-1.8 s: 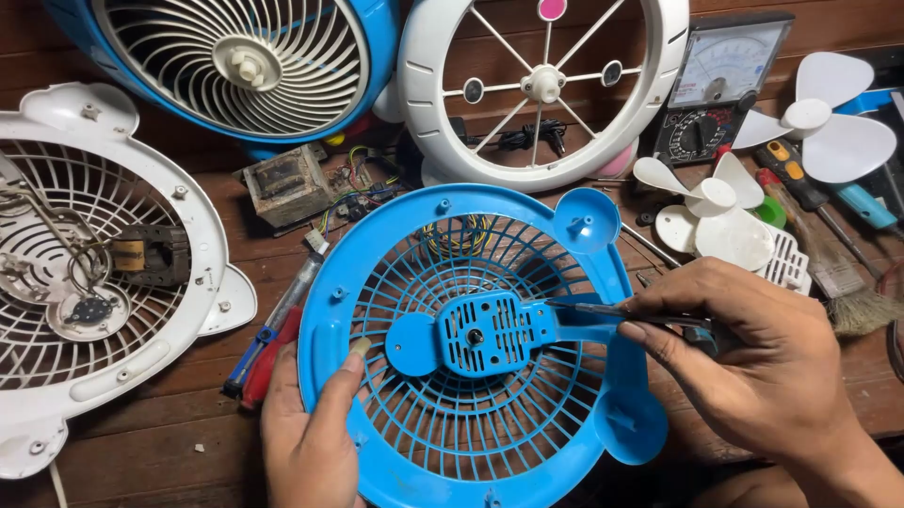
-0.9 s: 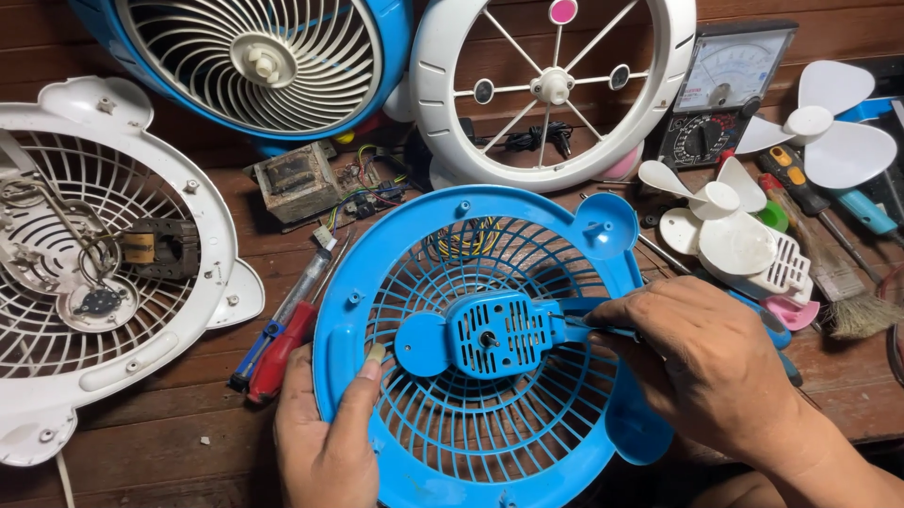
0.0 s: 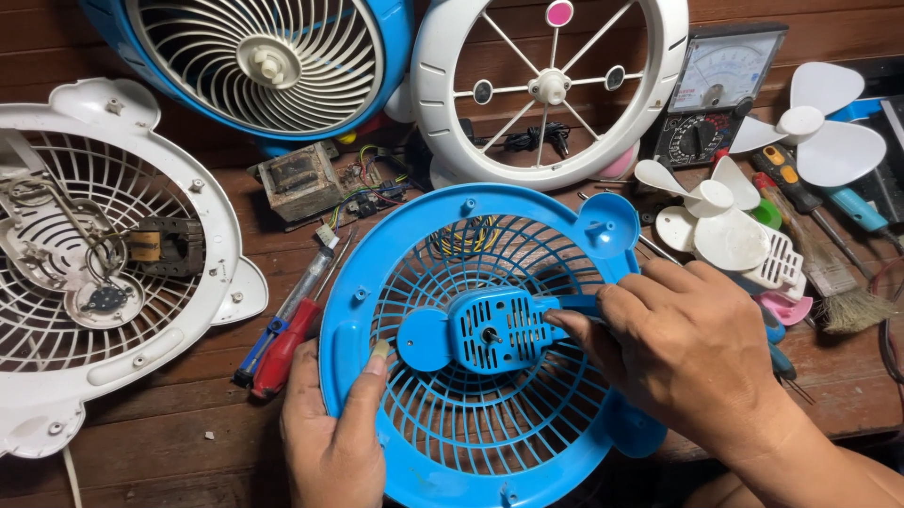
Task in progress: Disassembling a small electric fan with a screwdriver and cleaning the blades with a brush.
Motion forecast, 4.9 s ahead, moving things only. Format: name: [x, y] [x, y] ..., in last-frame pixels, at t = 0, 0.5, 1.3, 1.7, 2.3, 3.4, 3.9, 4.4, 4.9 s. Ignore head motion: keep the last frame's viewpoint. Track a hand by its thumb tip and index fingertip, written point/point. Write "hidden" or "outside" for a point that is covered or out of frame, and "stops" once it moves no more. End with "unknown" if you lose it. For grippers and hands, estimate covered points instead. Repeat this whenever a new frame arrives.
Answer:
blue fan rear grille with motor housing: [484, 340] [484, 339] [487, 340] [489, 342] [495, 345] [516, 347] [516, 352] [513, 358] [504, 350]
small metal precision screwdriver: [576, 317] [566, 321] [586, 312] [572, 315] [581, 319] [603, 309] [585, 314] [593, 307] [579, 309]
left hand: [374, 353]/[369, 345] [376, 352]/[373, 352] [377, 354]/[374, 352] [379, 358]/[376, 349] [390, 360]/[385, 354] [445, 379]/[438, 376] [449, 385]/[434, 372] [439, 401]/[429, 392] [423, 393]/[416, 383]
right hand: [557, 309]/[625, 331] [558, 318]/[617, 335] [600, 327]/[627, 329] [575, 319]/[630, 337] [596, 324]/[631, 338] [628, 334]/[655, 338] [601, 332]/[621, 320] [592, 316]/[632, 339] [607, 339]/[614, 338]

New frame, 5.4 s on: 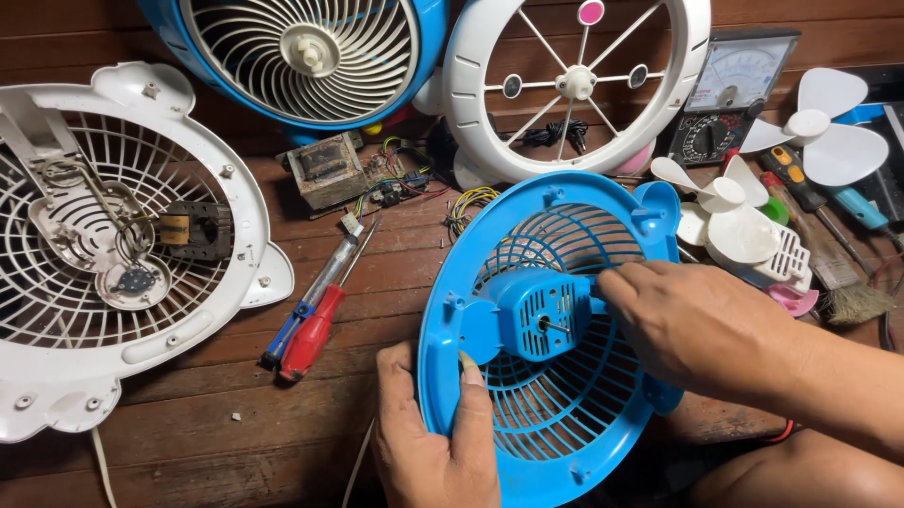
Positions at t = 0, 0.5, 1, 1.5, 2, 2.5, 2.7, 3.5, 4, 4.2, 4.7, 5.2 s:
blue fan rear grille with motor housing: [541, 333] [533, 332] [537, 329] [542, 333] [540, 335] [537, 334] [538, 337] [458, 302] [444, 298] [442, 298] [449, 300] [498, 316]
small metal precision screwdriver: [597, 294] [601, 289] [597, 295] [605, 293] [588, 295] [592, 296] [598, 294] [705, 238] [666, 378] [655, 387] [650, 395] [732, 284]
left hand: [465, 367]/[453, 366] [458, 372]/[444, 365] [460, 366]/[444, 365] [470, 381]/[456, 373] [459, 365]/[446, 373] [457, 373]/[443, 380] [458, 373]/[446, 379] [359, 326]/[333, 289] [355, 324]/[333, 294] [359, 322]/[339, 295] [375, 321]/[354, 296] [435, 315]/[412, 289]
right hand: [622, 320]/[625, 308] [607, 301]/[635, 306] [597, 317]/[626, 317] [613, 302]/[641, 313] [610, 311]/[621, 307] [627, 313]/[624, 312] [624, 300]/[637, 314] [725, 259]/[725, 250] [660, 410]/[660, 381] [656, 415]/[665, 394] [662, 385]/[665, 370] [724, 327]/[725, 316]

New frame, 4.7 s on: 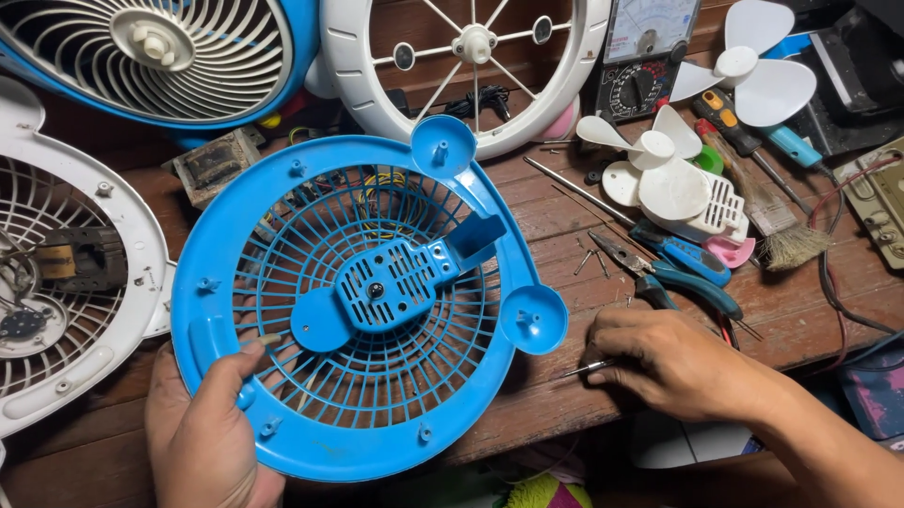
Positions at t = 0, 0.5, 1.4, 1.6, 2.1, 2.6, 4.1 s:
blue fan rear grille with motor housing: [360, 301] [412, 311] [438, 306] [442, 310] [447, 314] [445, 312] [443, 301]
small metal precision screwdriver: [588, 370] [654, 245] [589, 264] [558, 286] [533, 291] [534, 297] [545, 280]
left hand: [272, 336]/[249, 311] [336, 321]/[312, 296] [340, 325]/[312, 308] [342, 333]/[320, 330] [358, 344]/[336, 342] [355, 343]/[335, 339] [349, 330]/[317, 327]
right hand: [598, 358]/[601, 342] [649, 291]/[650, 280] [591, 273]/[583, 268] [553, 301]/[551, 266] [562, 293]/[518, 185] [570, 279]/[495, 199] [574, 285]/[556, 286]

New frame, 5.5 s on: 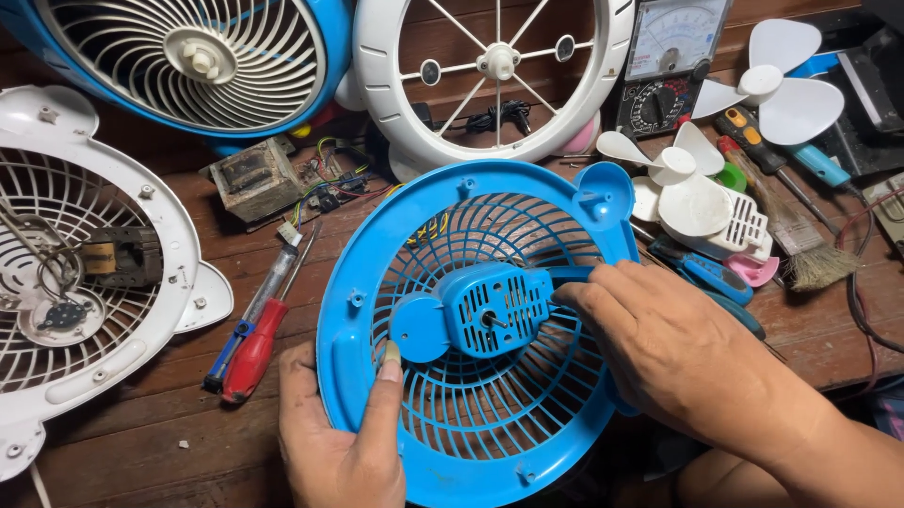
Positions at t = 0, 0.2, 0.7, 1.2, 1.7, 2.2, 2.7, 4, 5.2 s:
blue fan rear grille with motor housing: [477, 327] [481, 329] [485, 328] [485, 329] [485, 322] [499, 323] stops
small metal precision screwdriver: [562, 308] [568, 312] [578, 313] [578, 311] [573, 305] [575, 307] [594, 303] [575, 291] [577, 280]
left hand: [392, 356]/[363, 353] [392, 359]/[365, 353] [394, 358]/[369, 354] [395, 360]/[372, 357] [398, 350]/[380, 356] [430, 374]/[408, 359] [429, 385]/[418, 378] [427, 396]/[417, 391] [428, 401]/[417, 393]
right hand: [602, 311]/[568, 307] [584, 315]/[568, 282] [593, 332]/[572, 283] [585, 325]/[572, 281] [580, 322]/[574, 290] [583, 331]/[594, 313] [584, 316]/[606, 292] [571, 296]/[587, 289] [573, 292]/[605, 298]

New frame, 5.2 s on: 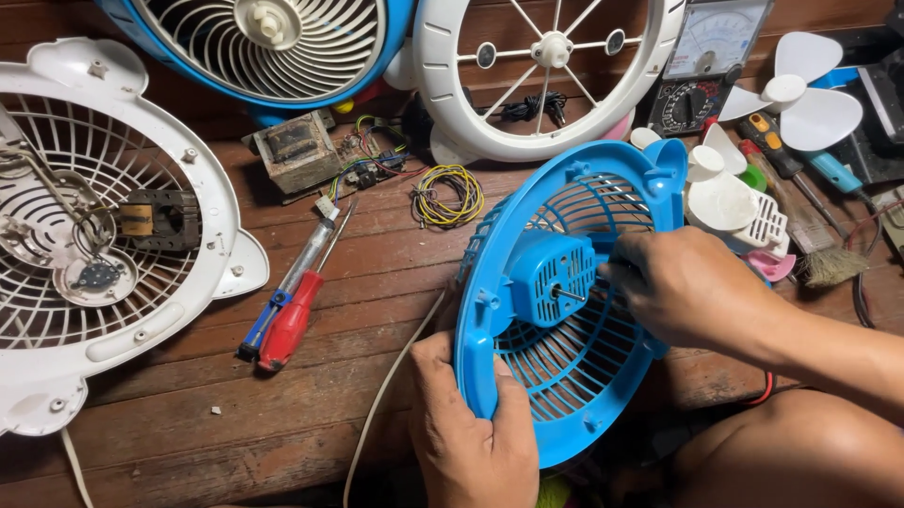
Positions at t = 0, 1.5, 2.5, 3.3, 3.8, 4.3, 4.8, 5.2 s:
blue fan rear grille with motor housing: [559, 296] [558, 295] [543, 294] [547, 297] [545, 298] [541, 298] [541, 292] [473, 299]
small metal precision screwdriver: [610, 264] [611, 275] [597, 277] [599, 270] [597, 269] [593, 273] [599, 266] [722, 209]
left hand: [488, 364]/[478, 355] [485, 362]/[470, 355] [470, 350]/[449, 342] [474, 366]/[451, 346] [476, 362]/[457, 356] [467, 364]/[444, 351] [457, 344]/[439, 343] [384, 336]/[349, 302]
right hand: [607, 274]/[637, 281] [605, 276]/[628, 285] [617, 284]/[627, 289] [602, 281]/[635, 284] [604, 281]/[625, 278] [629, 295]/[620, 290] [613, 272]/[635, 279] [742, 224]/[729, 219]

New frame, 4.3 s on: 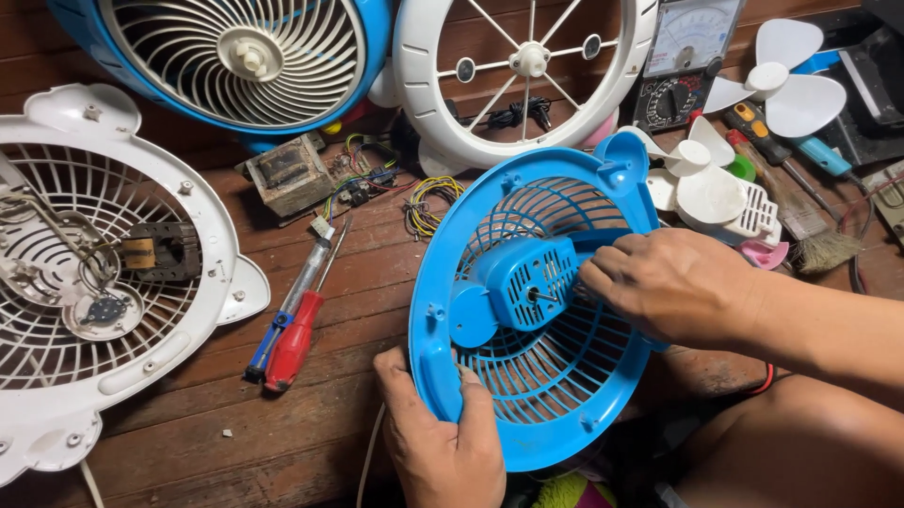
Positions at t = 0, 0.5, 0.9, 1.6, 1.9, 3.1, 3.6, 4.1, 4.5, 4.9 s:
blue fan rear grille with motor housing: [528, 303] [528, 298] [464, 307] [454, 318] [457, 307] hidden hidden [441, 322] [444, 309] [442, 307]
small metal precision screwdriver: [583, 272] [588, 265] [704, 201] [604, 260] [600, 258] [595, 271] stops
left hand: [460, 373]/[437, 362] [449, 355]/[431, 354] [378, 351]/[342, 320] [366, 340]/[327, 305] [365, 313]/[330, 282] unknown
right hand: [619, 292]/[610, 288] [602, 271]/[624, 276] [724, 216]/[712, 211] [613, 277]/[615, 262] [612, 274]/[624, 266] [633, 286]/[639, 269] [604, 301]/[600, 269] [601, 294]/[603, 270] [628, 260]/[626, 247] [560, 158]/[542, 148]

